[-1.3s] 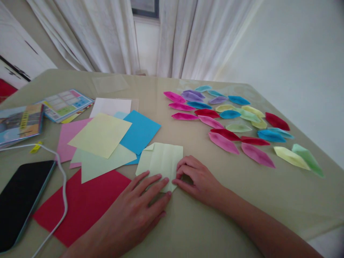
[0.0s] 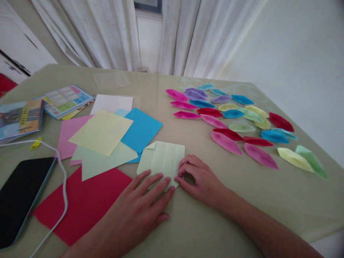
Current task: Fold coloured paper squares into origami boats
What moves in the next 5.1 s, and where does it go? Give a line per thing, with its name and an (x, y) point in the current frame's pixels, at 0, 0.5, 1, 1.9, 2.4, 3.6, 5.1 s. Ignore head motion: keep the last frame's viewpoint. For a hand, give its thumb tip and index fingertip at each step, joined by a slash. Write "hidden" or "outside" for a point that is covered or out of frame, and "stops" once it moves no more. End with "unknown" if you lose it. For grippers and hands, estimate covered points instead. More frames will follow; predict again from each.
left hand: (171, 212)/(175, 191) (174, 214)/(178, 191) (175, 215)/(176, 194) (161, 197)/(167, 186) (154, 192)/(169, 183) (159, 194)/(164, 194) (160, 197)/(165, 190)
right hand: (177, 178)/(180, 179) (178, 179)/(180, 179) (184, 177)/(188, 171) (191, 165)/(184, 160) (180, 180)/(178, 176) (176, 191)/(173, 191) (177, 194)/(175, 192)

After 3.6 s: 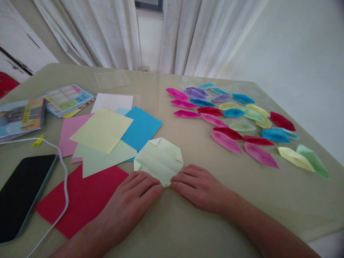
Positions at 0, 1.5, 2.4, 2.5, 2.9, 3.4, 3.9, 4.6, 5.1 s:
light green origami paper: (159, 163) (158, 163) (158, 163) (158, 163) (158, 163) (160, 165) (163, 161) (165, 174) (166, 179)
left hand: (158, 191)/(163, 192) (159, 195)/(164, 188) (159, 194)/(164, 188) (159, 195)/(165, 188) (155, 203)/(164, 195) (146, 184)/(145, 189) (141, 173)/(146, 170) (149, 172)/(148, 168) (150, 173)/(149, 172)
right hand: (175, 188)/(172, 189) (176, 191)/(174, 190) (174, 192)/(173, 190) (174, 192)/(175, 192) (172, 197)/(172, 193) (173, 193)/(179, 194) (179, 181)/(175, 181) (179, 166)/(177, 161) (177, 170)/(177, 167)

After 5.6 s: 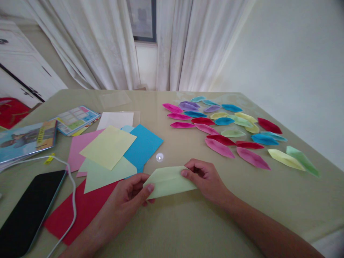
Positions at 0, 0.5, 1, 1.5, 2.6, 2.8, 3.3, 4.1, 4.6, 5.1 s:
light green origami paper: (169, 182) (167, 191) (173, 192) (170, 180) (166, 176) stops
left hand: (156, 184)/(157, 189) (155, 184)/(159, 178) (156, 197)/(166, 196) (145, 199)/(165, 195) (147, 200)/(164, 200) (144, 201)/(164, 197) (153, 206)/(163, 200) (144, 206)/(162, 202) stops
right hand: (181, 171)/(184, 177) (178, 179)/(182, 184) (178, 174)/(177, 165) (175, 199)/(172, 193) (168, 195)/(170, 192) (168, 191)/(171, 189) (170, 188)/(172, 187) stops

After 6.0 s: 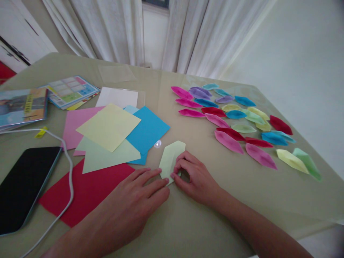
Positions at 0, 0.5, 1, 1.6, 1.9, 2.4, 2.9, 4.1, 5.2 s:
light green origami paper: (171, 162) (170, 163) (171, 161) (171, 161) (171, 161) (172, 161) (169, 165) (188, 194) (187, 197)
left hand: (144, 196)/(169, 193) (151, 198)/(171, 192) (146, 199)/(171, 189) (149, 196)/(172, 190) (152, 189)/(172, 185) (151, 186)/(176, 180) (152, 177)/(162, 174) (166, 200)/(179, 192) (165, 197)/(174, 188)
right hand: (175, 175)/(176, 176) (174, 174)/(176, 175) (174, 176)/(176, 168) (179, 174)/(181, 169) (180, 174)/(179, 172) (179, 174)/(179, 172) (188, 167)/(180, 161) (178, 175)/(177, 166) (180, 179)/(176, 178)

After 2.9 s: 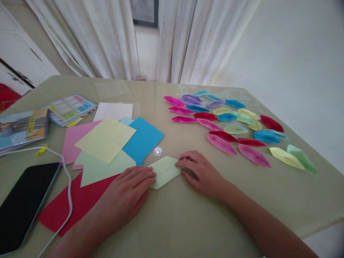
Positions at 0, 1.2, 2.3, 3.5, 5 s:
light green origami paper: (164, 172) (184, 200) (184, 203) stops
left hand: (149, 185)/(158, 181) (163, 207)/(176, 199) (162, 204)/(171, 194) (164, 205)/(173, 194) (173, 214)/(175, 187)
right hand: (183, 172)/(175, 167) (174, 181)/(173, 172) (176, 185)/(172, 184) (178, 187)/(177, 187) (181, 187)/(177, 186)

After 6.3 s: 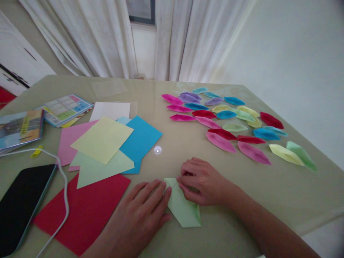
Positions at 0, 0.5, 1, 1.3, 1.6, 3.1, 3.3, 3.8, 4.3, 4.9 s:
light green origami paper: (183, 204) (181, 206) (179, 207) (175, 212) (176, 210) (175, 220) (173, 219) (173, 219) (173, 204) (177, 208)
left hand: (170, 209)/(172, 193) (167, 202)/(169, 190) (162, 194)/(164, 176) (162, 191)/(164, 181) (162, 190)/(164, 180) (167, 192)/(167, 194) (165, 191)/(166, 198) (165, 189)/(166, 192) (165, 187)/(171, 191) (167, 194)/(170, 200)
right hand: (179, 185)/(183, 186) (173, 190)/(174, 179) (176, 181)/(175, 183) (175, 185)/(176, 187) (174, 189)/(172, 187) (169, 198)/(179, 203) (169, 198)/(178, 203) (171, 196)/(178, 207) (170, 197)/(169, 182) (176, 181)/(185, 192)

